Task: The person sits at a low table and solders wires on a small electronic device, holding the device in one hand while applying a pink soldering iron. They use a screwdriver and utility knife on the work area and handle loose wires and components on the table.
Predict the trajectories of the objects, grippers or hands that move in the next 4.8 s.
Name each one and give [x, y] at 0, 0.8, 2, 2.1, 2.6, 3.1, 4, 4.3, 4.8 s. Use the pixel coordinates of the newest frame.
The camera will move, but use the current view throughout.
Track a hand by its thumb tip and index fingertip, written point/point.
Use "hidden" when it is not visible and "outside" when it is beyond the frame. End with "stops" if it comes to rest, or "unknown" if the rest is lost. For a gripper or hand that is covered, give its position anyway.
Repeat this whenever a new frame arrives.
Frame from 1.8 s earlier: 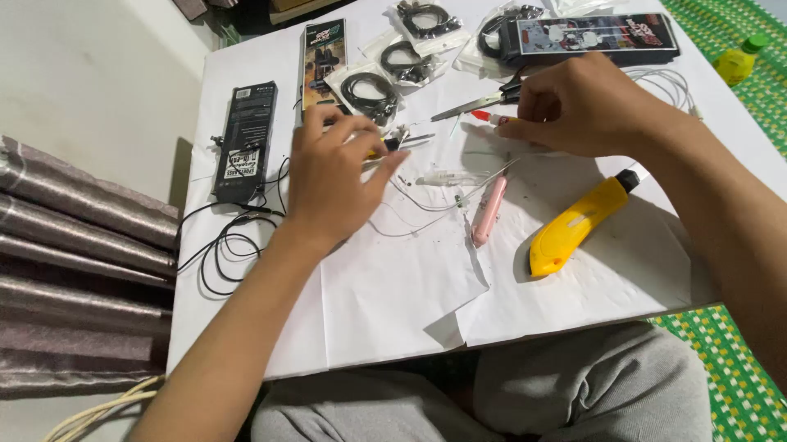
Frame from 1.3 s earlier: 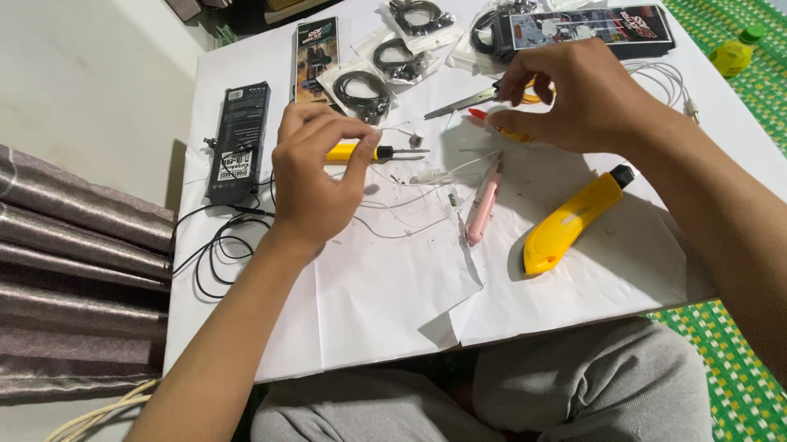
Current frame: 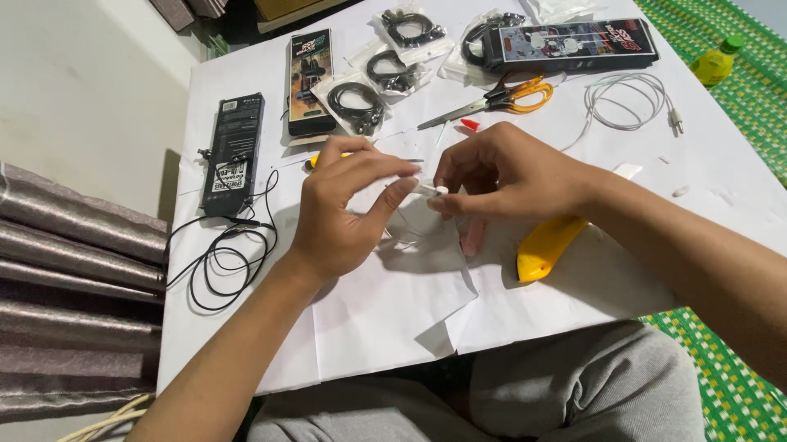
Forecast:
white wired earphones: [424, 189] [421, 177] [430, 152] [427, 147] [469, 198] [457, 196] [384, 125] [387, 128] [369, 128]
yellow utility knife: [553, 242] [553, 242] [650, 276] [706, 284] [531, 191] [674, 130] [686, 147] [636, 186] [704, 213]
clear plastic tester screwdriver: [437, 185] [437, 185] [437, 185] [437, 185] [437, 185] [437, 185] [437, 185] [437, 185] [414, 169]
left hand: [411, 178]/[417, 170] [413, 191]/[409, 191] [418, 172]/[423, 169] [421, 167]/[422, 164] [452, 208]/[460, 200] [432, 208]/[449, 204] [373, 138]/[385, 141] [386, 147]/[387, 150] [369, 142]/[381, 156]
right hand: [443, 209]/[446, 211] [542, 141]/[598, 161] [618, 295]/[588, 256] [688, 323]/[668, 266] [503, 236]/[488, 154] [616, 153]/[649, 120] [668, 165]/[671, 140] [583, 162]/[579, 141] [434, 169]/[439, 165]

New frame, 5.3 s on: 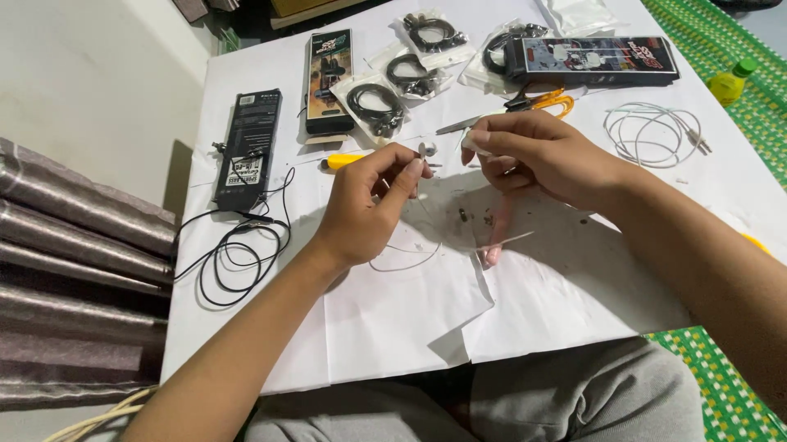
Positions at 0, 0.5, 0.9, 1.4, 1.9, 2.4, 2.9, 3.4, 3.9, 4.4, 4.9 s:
white wired earphones: [427, 150] [420, 150] [429, 171] [423, 169] [437, 175] [439, 181] [447, 186] [443, 186] [467, 193] [469, 193] [457, 183]
clear plastic tester screwdriver: [477, 144] [482, 155] [481, 154] [481, 139] [490, 132] [508, 138] [539, 138] [521, 152] [490, 192] [507, 194] [513, 179]
left hand: [417, 165]/[430, 179] [416, 170]/[423, 179] [421, 188]/[423, 186] [412, 182]/[413, 185] [420, 190]/[423, 184] [423, 196]/[425, 188] [427, 202]/[431, 197] [425, 203]/[431, 199] [449, 207]/[452, 205] [451, 207]/[455, 199] [443, 198]/[441, 192]
right hand: [474, 132]/[478, 164] [478, 140]/[461, 142] [483, 132]/[487, 144] [492, 111]/[493, 124] [500, 100]/[493, 122] [508, 106]/[527, 151] [539, 92]/[515, 107] [527, 104]/[501, 119] [489, 148]/[467, 161] [484, 155]/[470, 167] [509, 137]/[485, 151]

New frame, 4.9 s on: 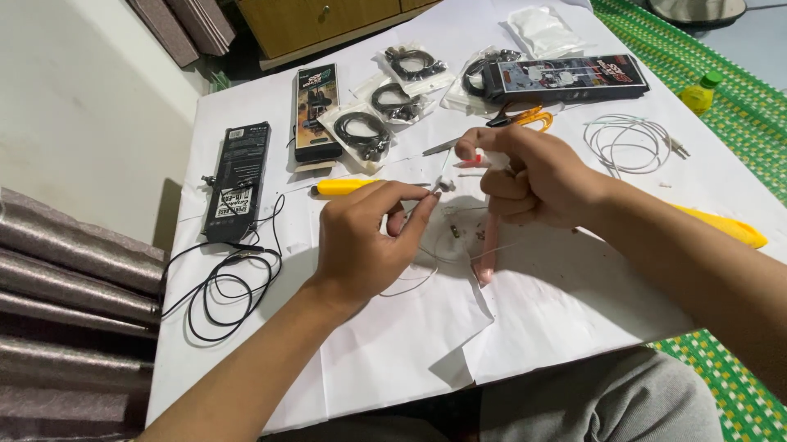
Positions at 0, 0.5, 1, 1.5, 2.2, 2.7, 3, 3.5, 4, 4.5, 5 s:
white wired earphones: [443, 185] [437, 184] [441, 184] [438, 186] [437, 184] [430, 188] [441, 200] [446, 207] stops
clear plastic tester screwdriver: [497, 161] [494, 157] [482, 175] [478, 182] [482, 184] [468, 162] [471, 160] [473, 154] [486, 140] stops
left hand: [430, 201]/[428, 196] [428, 201]/[421, 199] [430, 201]/[426, 193] [426, 204]/[422, 193] [424, 203]/[420, 193] [420, 202]/[416, 197] [426, 212]/[424, 208] [430, 220]/[430, 215] [433, 220]/[434, 216] [431, 221]/[430, 220] [431, 224]/[429, 228]
right hand: [492, 138]/[469, 154] [504, 115]/[472, 164] [481, 147]/[472, 184] [477, 157]/[471, 192] [472, 167]/[478, 189] [467, 163]/[467, 170] [469, 151]/[473, 176] [471, 151]/[463, 155] [487, 124]/[476, 154] [487, 117]/[476, 148] [486, 123]/[482, 150]

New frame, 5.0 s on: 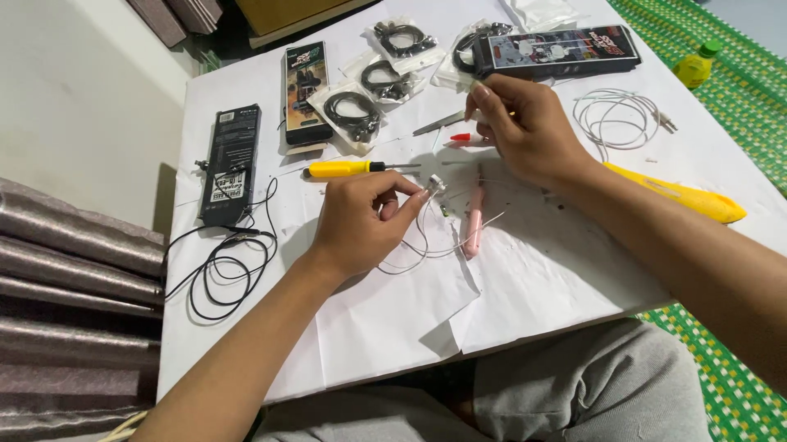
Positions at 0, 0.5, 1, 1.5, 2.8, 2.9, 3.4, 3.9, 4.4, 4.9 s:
white wired earphones: [435, 184] [432, 182] [432, 181] [441, 185] [400, 141] [405, 138] [437, 161] [442, 166] [440, 159] [439, 160]
clear plastic tester screwdriver: [477, 104] [481, 122] [480, 113] [477, 102] hidden hidden hidden hidden hidden hidden
left hand: [421, 197]/[419, 201] [418, 196]/[415, 192] [417, 195]/[415, 192] [429, 194]/[426, 189] [375, 132]/[393, 164] [385, 140]/[396, 165] [421, 172]/[417, 174] [423, 176]/[420, 180] [423, 167]/[420, 165] [424, 168]/[421, 167]
right hand: [474, 93]/[472, 122] [484, 97]/[487, 132] [477, 96]/[484, 135] [469, 90]/[496, 151] [484, 86]/[495, 127] [488, 80]/[498, 124] [524, 76]/[526, 116] [522, 71]/[525, 114] [493, 99]/[509, 158] [480, 106]/[495, 167]

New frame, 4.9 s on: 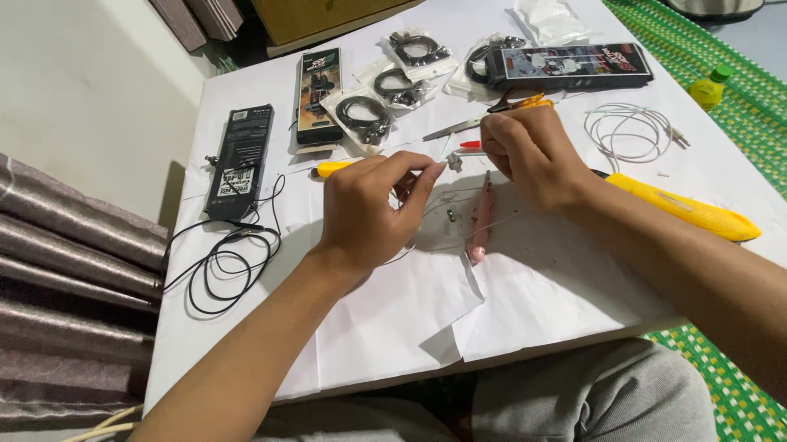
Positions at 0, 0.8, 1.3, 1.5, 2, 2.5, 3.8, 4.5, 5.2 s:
white wired earphones: [453, 162] [443, 156] [452, 165] [450, 167] [449, 170] [465, 172] [462, 184] [450, 126] [457, 130]
pale green cotton swab: hidden [528, 185] [528, 185] [523, 183] [540, 147] [491, 158] [487, 163] [463, 121] [463, 116]
left hand: [437, 169]/[434, 168] [426, 169]/[426, 162] [437, 189]/[435, 188] [435, 185]/[444, 158] [431, 184]/[451, 163] [440, 199]/[467, 170] [451, 194]/[460, 167] [440, 138]/[437, 125] [471, 146]/[455, 122]
right hand: [494, 113]/[507, 173] [585, 131]/[605, 121] [606, 180]/[626, 164] [526, 182]/[578, 193] [544, 137]/[542, 141] [504, 152]/[492, 134] [501, 127]/[505, 149] [470, 97]/[478, 148] [465, 102]/[473, 148]

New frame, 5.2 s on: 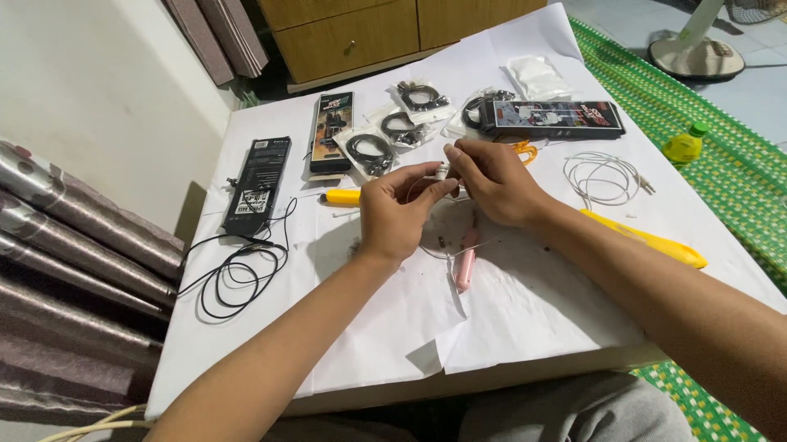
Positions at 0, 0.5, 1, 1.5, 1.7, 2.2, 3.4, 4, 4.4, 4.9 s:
white wired earphones: [444, 171] [447, 174] [446, 180] [445, 181] [446, 182] [446, 184] [450, 188] stops
pale green cotton swab: [450, 160] [451, 167] [450, 170] [447, 170] [449, 171] [449, 174] [454, 175] stops
left hand: [456, 185]/[443, 164] [456, 192]/[443, 168] [447, 195]/[444, 170] [441, 200]/[448, 176] [444, 198]/[447, 176] [438, 200]/[446, 180] [439, 203]/[446, 185] stops
right hand: [451, 149]/[458, 187] [456, 154]/[458, 194] [452, 160]/[458, 197] [452, 162]/[463, 195] [456, 163]/[461, 197] [454, 166]/[462, 203] [460, 166]/[469, 202] [456, 166]/[467, 204] [452, 169]/[467, 206] [460, 172]/[473, 205]

